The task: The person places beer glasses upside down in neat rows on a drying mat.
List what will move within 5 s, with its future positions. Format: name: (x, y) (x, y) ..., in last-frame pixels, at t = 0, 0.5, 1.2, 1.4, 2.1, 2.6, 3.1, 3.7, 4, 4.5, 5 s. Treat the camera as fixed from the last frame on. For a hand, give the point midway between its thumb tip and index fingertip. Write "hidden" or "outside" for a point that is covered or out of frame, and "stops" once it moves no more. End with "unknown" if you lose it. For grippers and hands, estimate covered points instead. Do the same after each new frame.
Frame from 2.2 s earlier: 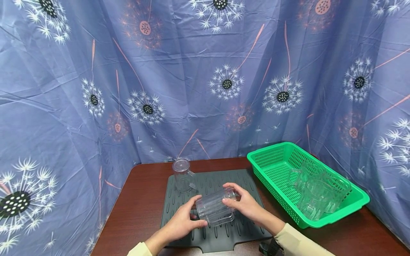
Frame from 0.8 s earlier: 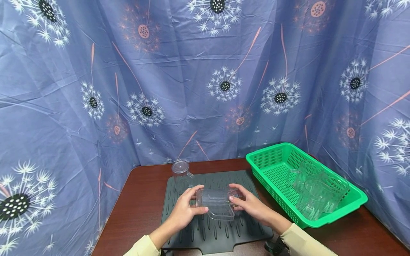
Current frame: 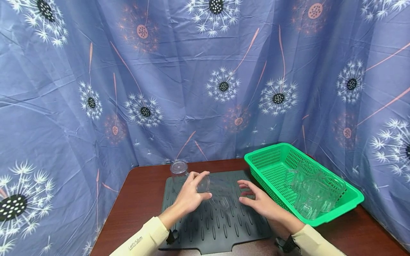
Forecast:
clear beer mug with handle: (215, 191) (215, 185) (213, 178) (213, 177) (208, 176) stops
left hand: (215, 183) (216, 178) (217, 168) (217, 167) (214, 167) (214, 167) (216, 166) (216, 165) (216, 165) (218, 166) (219, 168)
right hand: (242, 190) (247, 189) (250, 189) (251, 187) (256, 184) (260, 180) (273, 173) (286, 169) (292, 170) (297, 178) (299, 184)

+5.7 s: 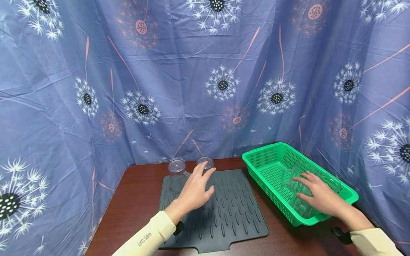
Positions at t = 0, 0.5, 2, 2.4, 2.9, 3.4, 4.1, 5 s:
clear beer mug with handle: (305, 201) (305, 201) (305, 201) (305, 201) (305, 201) (305, 201) (302, 197) (299, 194)
left hand: (218, 177) (218, 189) (215, 212) (213, 214) (208, 218) (203, 222) stops

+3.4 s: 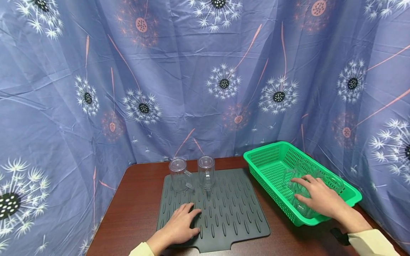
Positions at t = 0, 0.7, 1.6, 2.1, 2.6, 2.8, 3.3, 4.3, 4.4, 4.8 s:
clear beer mug with handle: (306, 199) (305, 198) (302, 195) (299, 189) (295, 183) (293, 180) (288, 177) (271, 178) (269, 179) (262, 183)
right hand: (296, 190) (296, 190) (297, 185) (298, 178) (298, 170) (296, 168) (294, 165) (281, 166) (279, 166) (273, 170)

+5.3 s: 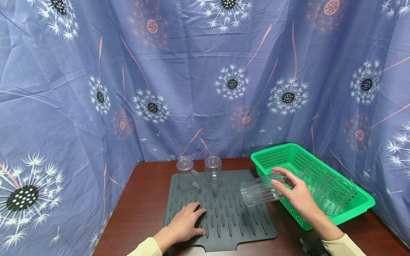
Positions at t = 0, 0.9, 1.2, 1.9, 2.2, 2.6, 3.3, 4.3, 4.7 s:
clear beer mug with handle: (263, 190) (251, 198) (249, 200) (239, 203) (236, 204) (235, 205) (232, 204) (228, 203) (230, 202)
left hand: (210, 223) (217, 214) (226, 207) (233, 203) (233, 205) (232, 207) (230, 206) (231, 201) (233, 201)
right hand: (276, 175) (264, 184) (262, 186) (253, 188) (248, 190) (247, 191) (246, 192) (284, 170) (296, 160)

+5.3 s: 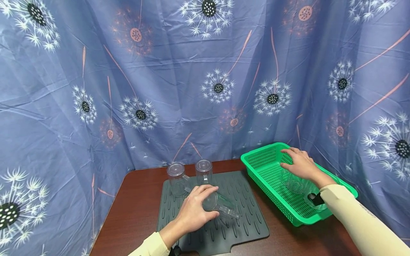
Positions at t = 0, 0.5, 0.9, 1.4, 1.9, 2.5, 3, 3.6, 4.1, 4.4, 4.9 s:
clear beer mug with handle: (219, 203) (218, 201) (222, 196) (227, 187) (229, 181) (231, 174) stops
left hand: (223, 201) (223, 198) (227, 193) (233, 185) (237, 176) (239, 168) stops
right hand: (284, 158) (286, 162) (286, 165) stops

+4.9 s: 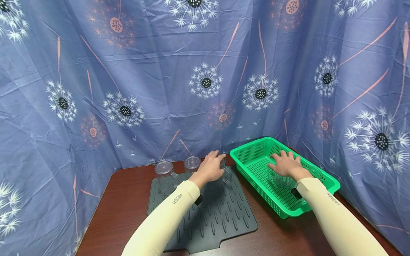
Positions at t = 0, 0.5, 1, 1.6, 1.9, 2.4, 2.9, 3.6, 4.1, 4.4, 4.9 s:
left hand: (228, 163) (228, 162) (228, 167) (221, 183) (216, 190) (210, 202) (205, 211) (197, 217) (193, 222) stops

